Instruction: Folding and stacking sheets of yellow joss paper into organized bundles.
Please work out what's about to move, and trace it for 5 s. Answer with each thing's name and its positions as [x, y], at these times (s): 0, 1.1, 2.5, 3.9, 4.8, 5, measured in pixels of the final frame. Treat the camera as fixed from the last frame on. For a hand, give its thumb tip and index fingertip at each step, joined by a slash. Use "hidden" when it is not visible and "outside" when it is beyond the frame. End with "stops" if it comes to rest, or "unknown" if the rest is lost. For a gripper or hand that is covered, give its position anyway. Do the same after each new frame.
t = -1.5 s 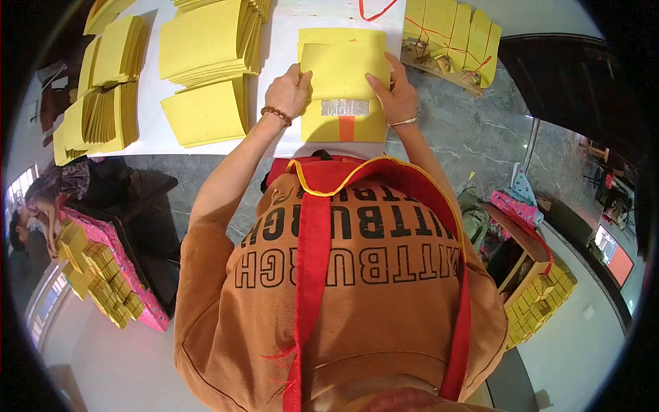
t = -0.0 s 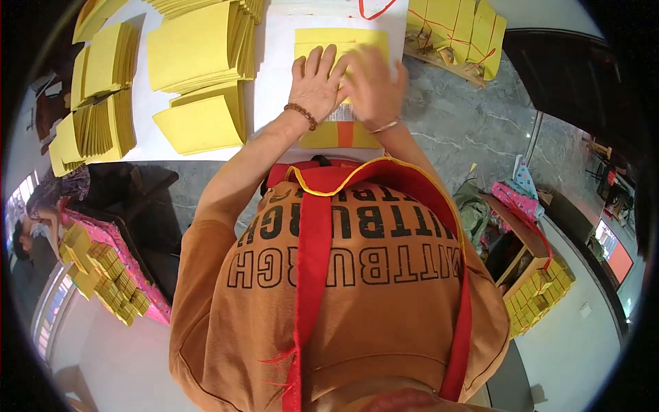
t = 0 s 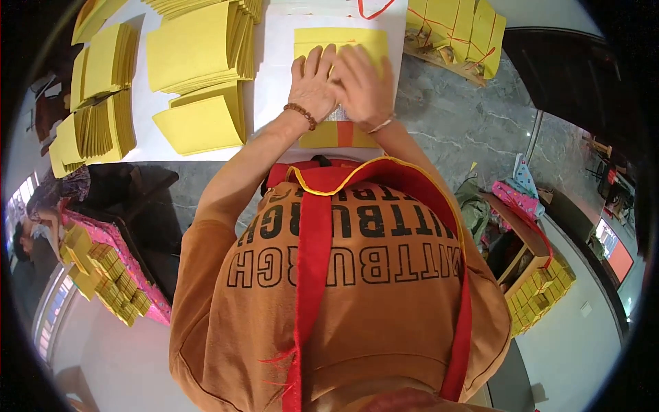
yellow joss paper sheet: [342, 68] [346, 79] [214, 110] [197, 117] stops
yellow joss paper sheet with silver foil: [341, 119] [341, 119] [341, 119] [343, 99] stops
left hand: [343, 85]/[342, 58] [351, 97]/[350, 66] [229, 130]/[216, 94] [325, 121]/[322, 117] [319, 101]/[320, 100] [314, 114]/[317, 88]
right hand: [341, 80]/[348, 54] [356, 72]/[369, 44] [254, 121]/[245, 108] [373, 95]/[371, 88] stops

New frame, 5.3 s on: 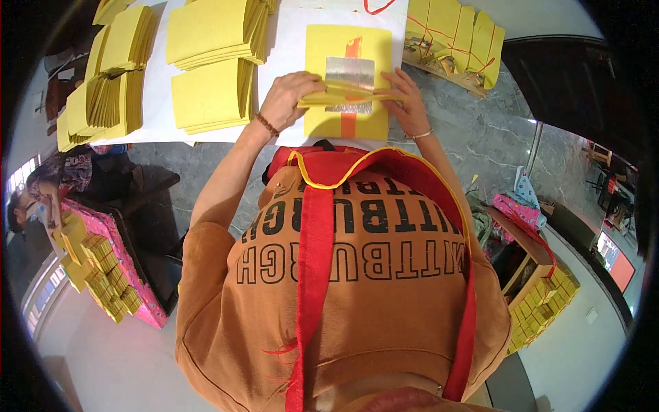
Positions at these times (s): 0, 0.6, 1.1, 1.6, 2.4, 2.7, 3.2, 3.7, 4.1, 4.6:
yellow joss paper sheet with silver foil: [349, 84] [352, 57] [351, 58] [351, 58] [351, 57] [351, 60] [370, 59] [212, 98] [220, 96] [214, 95]
yellow joss paper sheet with silver foil: [347, 119] [347, 119] [347, 119] [347, 119] [347, 119] [347, 119] [347, 119] [347, 119] [347, 119] [346, 90]
left hand: [309, 101]/[323, 86] [321, 58]/[305, 67] [319, 56]/[302, 46] [364, 77]/[369, 54] [348, 50]/[342, 26] [356, 79]/[351, 46] [343, 73]/[355, 52] [201, 115]/[213, 94] [213, 120]/[226, 92] [216, 125]/[224, 82]
right hand: [382, 100]/[379, 91] [382, 68]/[388, 62] [380, 70]/[391, 57] [379, 70]/[392, 58] [343, 76]/[353, 49] [345, 71]/[356, 45] [436, 58]/[439, 47] [404, 64]/[396, 56] [398, 67]/[392, 60] [364, 100]/[371, 76]

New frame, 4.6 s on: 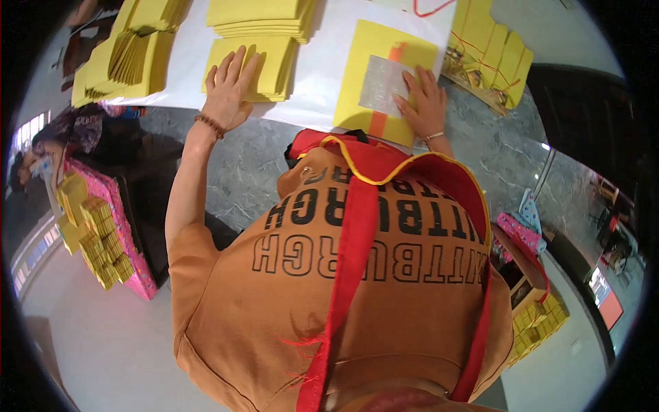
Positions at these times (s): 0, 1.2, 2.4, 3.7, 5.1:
yellow joss paper sheet with silver foil: [386, 84] [396, 74] [393, 68] [396, 66] [389, 71]
left hand: [245, 97]/[262, 54] [347, 108]/[366, 72] [358, 64]/[344, 65] [392, 94]/[401, 68] [383, 92]/[397, 74]
right hand: [398, 98]/[408, 76] [412, 107]/[409, 96] [407, 91]/[422, 75] [386, 86]/[395, 66] [453, 69]/[442, 54]

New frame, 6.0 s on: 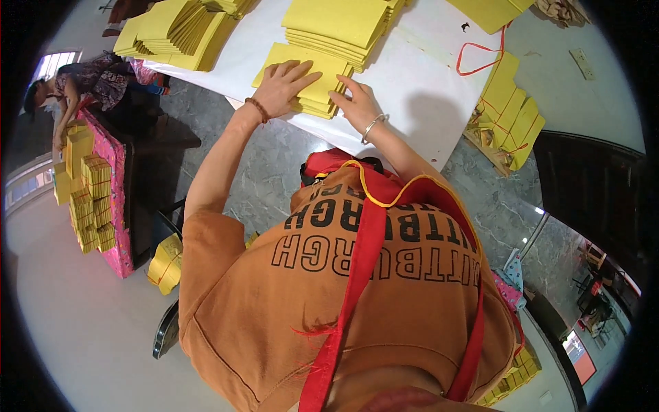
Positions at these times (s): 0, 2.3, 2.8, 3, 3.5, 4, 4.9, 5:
yellow joss paper sheet with silver foil: [302, 75] hidden hidden hidden [314, 88] [304, 87] [324, 58] [324, 58]
stack of folded yellow joss paper: [304, 80] [422, 105] [414, 107] [405, 107] [314, 91] [304, 90] [327, 62] [327, 62]
left hand: [297, 94]/[318, 74] [403, 81]/[408, 70] [402, 98]/[394, 79] [387, 96]/[379, 81] [275, 96]/[271, 90] [267, 96]/[261, 87] unknown
right hand: [332, 93]/[337, 80] [439, 125]/[421, 117] [429, 122]/[409, 114] [424, 122]/[403, 116] [333, 99]/[333, 93] [325, 103]/[335, 93] [527, 5]/[525, 2] [525, 3]/[523, 0]

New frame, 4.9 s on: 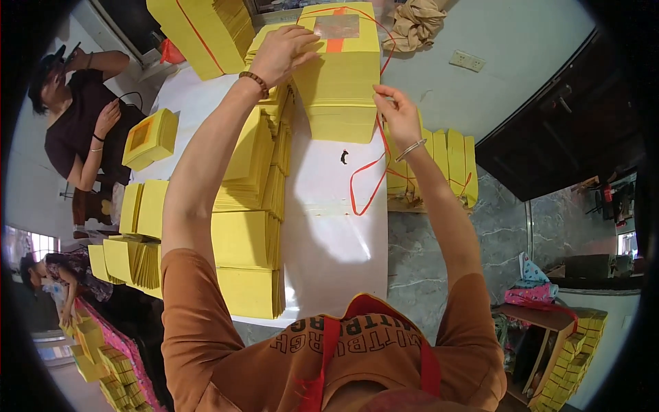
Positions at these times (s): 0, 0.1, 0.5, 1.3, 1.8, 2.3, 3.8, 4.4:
left hand: [316, 52]/[316, 36] [319, 54]/[319, 39] [321, 58]/[321, 42] [316, 44]/[321, 30] [318, 46]/[319, 32] [323, 51]/[347, 40] [331, 58]/[347, 41] [330, 43]/[333, 1]
right hand: [374, 97]/[373, 90] [373, 95]/[371, 90] [369, 103]/[366, 96] [351, 91]/[349, 85] [359, 59]/[359, 49] [359, 53]/[362, 39] [362, 38]/[370, 37] [369, 38]/[376, 37]

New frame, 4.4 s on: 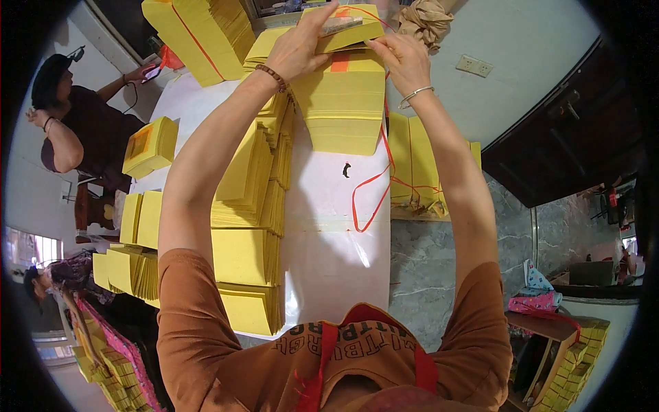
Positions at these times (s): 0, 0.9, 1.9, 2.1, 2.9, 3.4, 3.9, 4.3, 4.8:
stack of unfolded foil joss paper: [342, 27] [366, 217] [349, 269] [348, 266] [349, 298] stops
yellow joss paper sheet with silver foil: hidden hidden [349, 268] [348, 266] [349, 268] [348, 268] [349, 266] [352, 285] [353, 274]
left hand: [330, 50]/[331, 4] [329, 273]/[367, 256] [344, 303]/[354, 292] [346, 309]/[352, 291] [335, 299]/[333, 293] [333, 296]/[331, 292] [331, 307]/[332, 278] [321, 304]/[329, 297] [327, 284]/[319, 283]
right hand: [371, 45]/[379, 44] [462, 177]/[406, 162] [375, 264]/[386, 247] [369, 285]/[367, 277] [383, 277]/[368, 277] [385, 274]/[370, 267] [371, 283]/[372, 268] [382, 305]/[378, 296] [377, 284]/[378, 269]

